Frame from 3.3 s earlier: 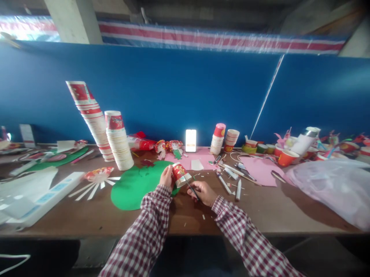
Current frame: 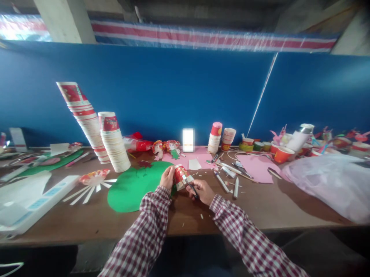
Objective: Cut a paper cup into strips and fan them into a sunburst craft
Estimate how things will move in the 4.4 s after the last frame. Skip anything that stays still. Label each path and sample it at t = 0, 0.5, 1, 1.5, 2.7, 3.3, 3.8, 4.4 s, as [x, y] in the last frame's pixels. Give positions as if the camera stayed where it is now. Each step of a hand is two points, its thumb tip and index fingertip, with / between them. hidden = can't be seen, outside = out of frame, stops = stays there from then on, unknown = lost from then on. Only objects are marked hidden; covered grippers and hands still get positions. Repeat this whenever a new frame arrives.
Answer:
red and white paper cup: [183, 177] [183, 177] [183, 177] [183, 178] [172, 170] [176, 172] stops
left hand: [175, 166]/[177, 168] [176, 167]/[177, 168] [176, 167]/[178, 168] [176, 167]/[178, 168] [164, 164]/[165, 165] [170, 165]/[172, 165] stops

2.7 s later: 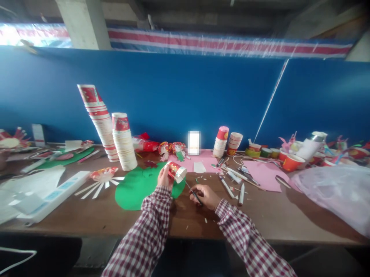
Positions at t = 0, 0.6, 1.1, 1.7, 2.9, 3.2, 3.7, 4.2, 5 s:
red and white paper cup: [177, 172] [181, 174] [181, 174] [182, 175] [182, 175] [182, 175] [184, 177] stops
left hand: [169, 165]/[170, 166] [176, 166]/[178, 167] [176, 166]/[178, 167] [175, 167]/[177, 167] [175, 168]/[175, 166] [175, 167]/[174, 168] [178, 168]/[177, 169] stops

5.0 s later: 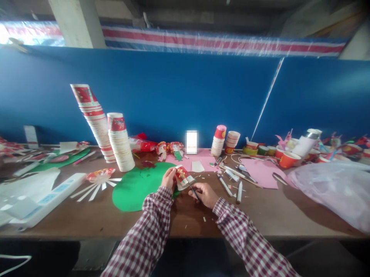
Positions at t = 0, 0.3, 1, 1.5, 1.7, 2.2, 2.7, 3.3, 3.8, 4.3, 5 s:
red and white paper cup: [184, 178] [184, 178] [185, 178] [186, 179] [186, 179] [186, 178] [186, 179] [182, 175] [178, 173] [175, 171] [179, 173]

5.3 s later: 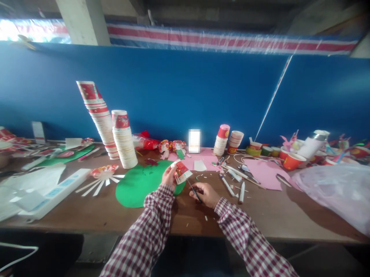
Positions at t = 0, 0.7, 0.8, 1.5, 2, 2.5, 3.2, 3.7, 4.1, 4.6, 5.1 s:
red and white paper cup: [182, 172] [181, 172] [181, 172] [181, 172] [181, 172] [182, 172] [185, 174] [185, 175] [186, 176] stops

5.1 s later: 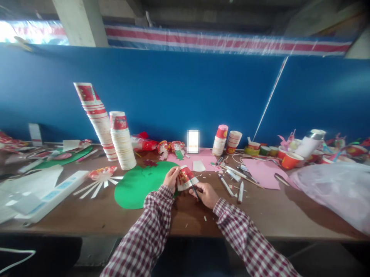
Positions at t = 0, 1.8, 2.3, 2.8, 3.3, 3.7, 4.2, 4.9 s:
red and white paper cup: [187, 178] [177, 171] [174, 169] [174, 171] [172, 167] [173, 163] [172, 163] [177, 165]
left hand: [182, 168]/[181, 170] [168, 163]/[175, 164] [164, 164]/[171, 164] [166, 166]/[172, 165] [168, 165]/[169, 165] [169, 162]/[171, 162] [168, 163]/[171, 161] [176, 163]/[177, 162]
right hand: [189, 191]/[191, 193] [189, 196]/[189, 191] [189, 198]/[189, 192] [188, 199]/[189, 192] [188, 197]/[189, 191] [189, 189]/[189, 185] stops

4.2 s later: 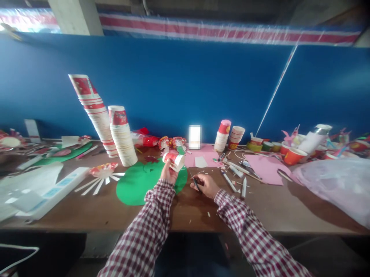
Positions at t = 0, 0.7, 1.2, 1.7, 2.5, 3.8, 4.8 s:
red and white paper cup: [173, 159] [179, 161] [181, 162] stops
left hand: [170, 159]/[173, 157] [178, 159]/[179, 157] [179, 160]/[180, 158] [180, 160]/[181, 158] [181, 160]/[181, 158] [177, 160]/[181, 158] [177, 159]/[180, 157]

